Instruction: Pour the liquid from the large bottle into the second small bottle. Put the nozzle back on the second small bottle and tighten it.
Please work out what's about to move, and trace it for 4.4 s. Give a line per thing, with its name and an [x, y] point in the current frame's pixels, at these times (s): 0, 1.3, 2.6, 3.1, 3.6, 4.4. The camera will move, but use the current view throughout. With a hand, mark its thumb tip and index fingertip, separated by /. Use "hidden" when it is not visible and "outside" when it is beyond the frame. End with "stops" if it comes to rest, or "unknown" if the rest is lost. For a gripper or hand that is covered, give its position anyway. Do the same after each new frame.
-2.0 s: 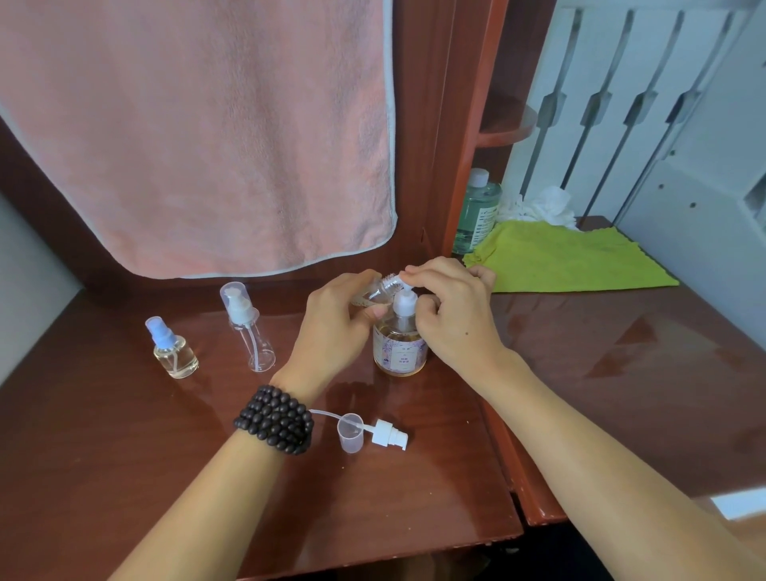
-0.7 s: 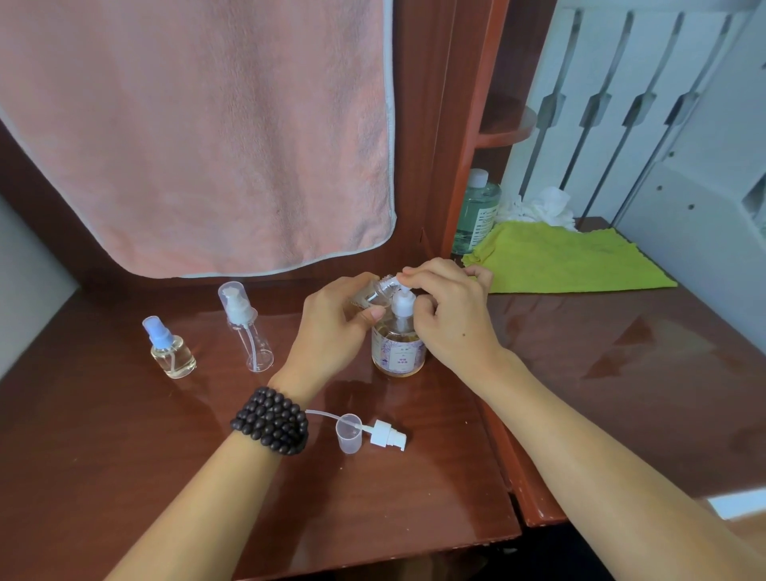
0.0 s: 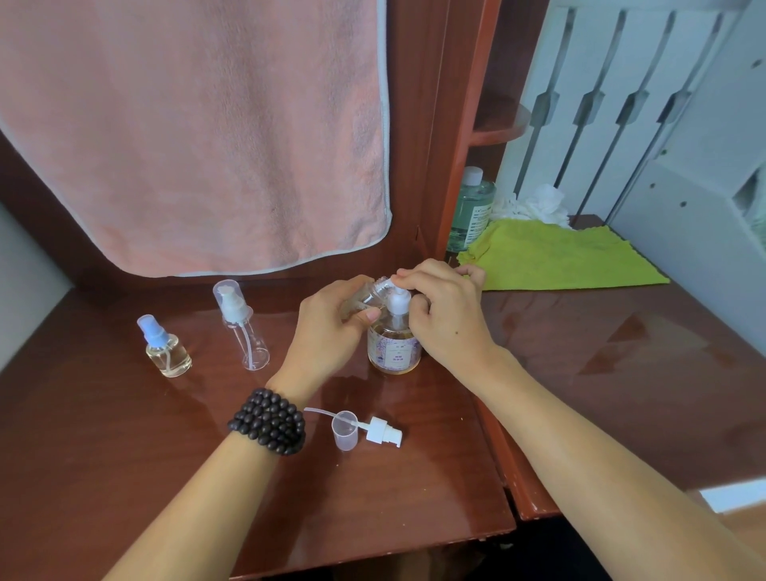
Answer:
small clear plastic bottle: [363, 300] [363, 299] [364, 298] [363, 299] [360, 294] [317, 325]
left hand: [374, 312]/[381, 284] [374, 312]/[384, 284] [374, 312]/[385, 283] [373, 312]/[379, 282] [374, 306]/[379, 279] [333, 315]/[320, 282]
right hand: [427, 295]/[391, 282] [428, 292]/[394, 283] [431, 291]/[393, 281] [429, 291]/[393, 284] [424, 291]/[392, 273] [393, 364]/[366, 348]

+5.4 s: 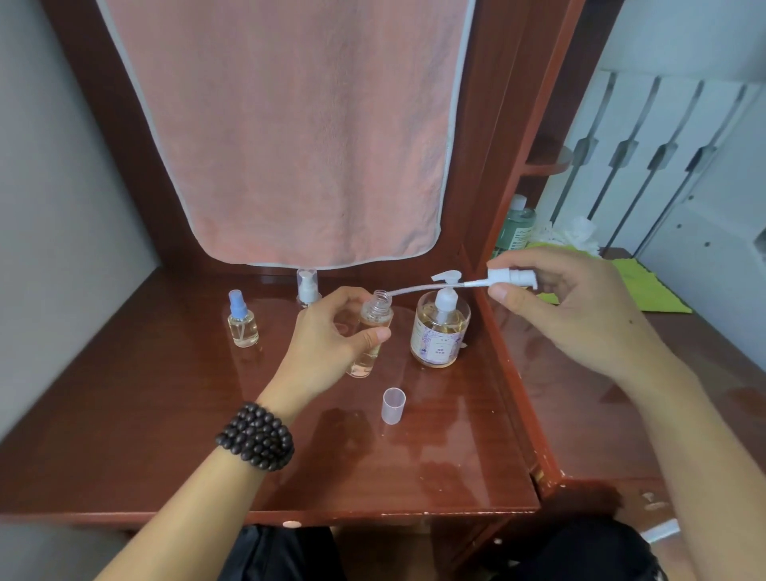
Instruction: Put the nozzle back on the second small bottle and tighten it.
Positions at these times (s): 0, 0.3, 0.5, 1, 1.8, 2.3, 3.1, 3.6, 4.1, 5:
small clear plastic bottle: [370, 335] [379, 336] [391, 334] [399, 324] [403, 329] [402, 331] [404, 330] [403, 330] [399, 328] [387, 320]
white pump nozzle with tube: [503, 278] [499, 263] [468, 270] [441, 299] [442, 308] [439, 312] [439, 313] [439, 317] [438, 314] [427, 308]
left hand: [386, 332]/[377, 304] [395, 337]/[389, 307] [409, 337]/[406, 308] [430, 336]/[423, 302] [433, 342]/[427, 305] [427, 348]/[423, 311] [429, 346]/[428, 308] [429, 348]/[428, 308] [429, 347]/[430, 305] [415, 337]/[408, 300]
right hand: [494, 292]/[486, 271] [494, 275]/[481, 254] [469, 278]/[453, 260] [449, 308]/[433, 289] [447, 321]/[431, 280] [432, 329]/[430, 303] [450, 317]/[441, 308] [439, 327]/[435, 318] [431, 311]/[440, 316] [415, 305]/[426, 314]

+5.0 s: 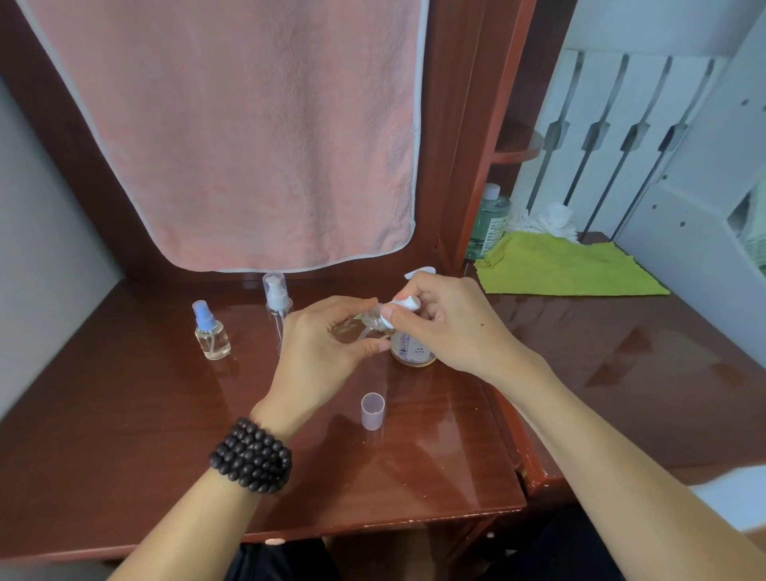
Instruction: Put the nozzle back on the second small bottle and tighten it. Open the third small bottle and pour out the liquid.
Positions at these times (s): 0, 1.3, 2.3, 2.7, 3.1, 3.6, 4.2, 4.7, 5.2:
small clear plastic bottle: [358, 325] [309, 360] [348, 359] [344, 367] [306, 366] [340, 328] [323, 330] [330, 330] [330, 330]
white pump nozzle with tube: [399, 310] [325, 307] [364, 306] [359, 315] [321, 313] [345, 295] [332, 298] stops
clear plastic cap: [372, 411] [368, 313] [366, 294] [359, 303] [321, 302] [345, 288] [332, 290] stops
small clear plastic bottle: [279, 326] [279, 326] [279, 326] [279, 326] [279, 326] [279, 326] [279, 326] [279, 326] [311, 335]
white pump nozzle with tube: [276, 295] [276, 295] [276, 295] [276, 295] [276, 295] [276, 295] [276, 295] [276, 295] [312, 288]
clear plastic cap: [274, 285] [274, 285] [274, 285] [274, 285] [274, 285] [274, 285] [274, 285] [274, 285] [313, 277]
left hand: [388, 341]/[379, 303] [331, 344]/[325, 315] [364, 343]/[364, 312] [357, 348]/[358, 318] [324, 345]/[324, 316] [269, 314]/[273, 295] [279, 320]/[285, 304] [294, 327]/[259, 303] [324, 321]/[305, 306]
right hand: [384, 308]/[398, 316] [367, 327]/[375, 312] [369, 300]/[366, 283] [364, 310]/[360, 296] [319, 315]/[318, 290] [350, 300]/[340, 282] [333, 303]/[330, 283] [338, 292]/[338, 267] [323, 289]/[323, 266]

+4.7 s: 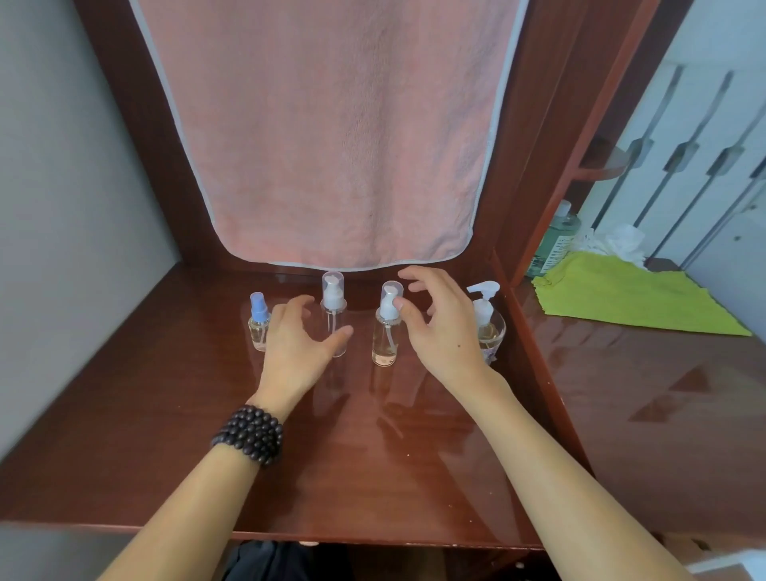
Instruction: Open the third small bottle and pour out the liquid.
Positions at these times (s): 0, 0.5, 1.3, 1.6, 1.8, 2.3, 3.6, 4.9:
small clear plastic bottle: [335, 331] [375, 344] [403, 397] [390, 364] [388, 368] [404, 375] [426, 353] [412, 359]
white pump nozzle with tube: [333, 294] [377, 293] [405, 334] [384, 306] [385, 312] [412, 326] [463, 337] [468, 336]
clear plastic cap: [333, 284] [379, 282] [455, 352] [425, 410] [419, 421] stops
left hand: [347, 329]/[314, 300] [387, 327]/[368, 310] [408, 378]/[410, 358] [394, 345]/[390, 319] [394, 351]/[389, 322] [414, 366]/[409, 338] [429, 369]/[437, 353] [413, 376]/[415, 347]
right hand: [399, 299]/[402, 273] [393, 297]/[394, 273] [447, 356]/[448, 329] [425, 405]/[420, 401] [419, 426]/[423, 405] [421, 387]/[432, 340] [441, 334]/[445, 341] [458, 342]/[452, 337]

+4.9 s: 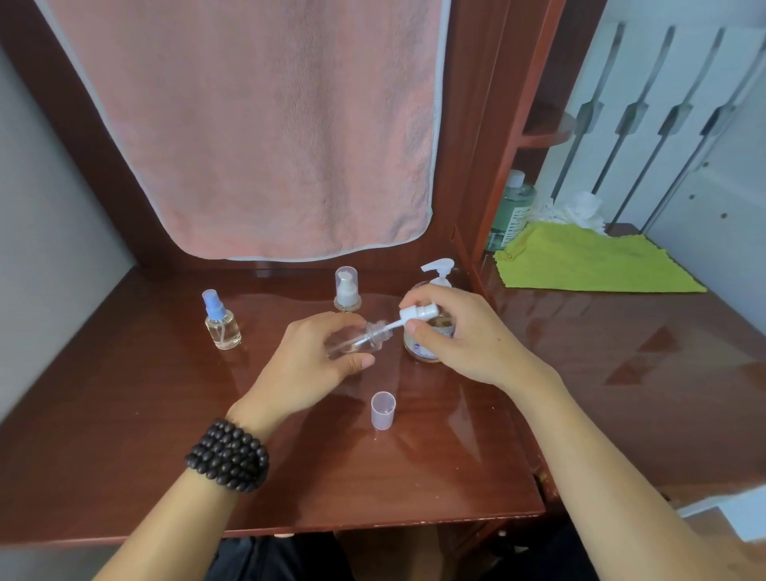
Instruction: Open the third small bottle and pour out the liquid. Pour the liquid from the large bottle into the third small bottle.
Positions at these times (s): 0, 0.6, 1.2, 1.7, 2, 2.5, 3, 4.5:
small clear plastic bottle: [357, 343] [313, 321] [336, 327] [347, 333] [374, 317] [407, 289] [417, 280] [421, 284]
white pump nozzle with tube: [414, 315] [431, 319] [411, 391] [416, 400] stops
left hand: [371, 360]/[370, 331] [326, 316]/[317, 291] [350, 324]/[341, 298] [361, 329]/[352, 304] [386, 306]/[386, 286] [415, 298]/[407, 294] [420, 289]/[414, 287] [416, 293]/[433, 273]
right hand: [411, 322]/[404, 318] [431, 322]/[423, 312] [412, 391]/[398, 376] [407, 365]/[397, 353] [444, 290]/[432, 271] [462, 286]/[443, 265] [468, 286]/[441, 263] [472, 298]/[439, 274]

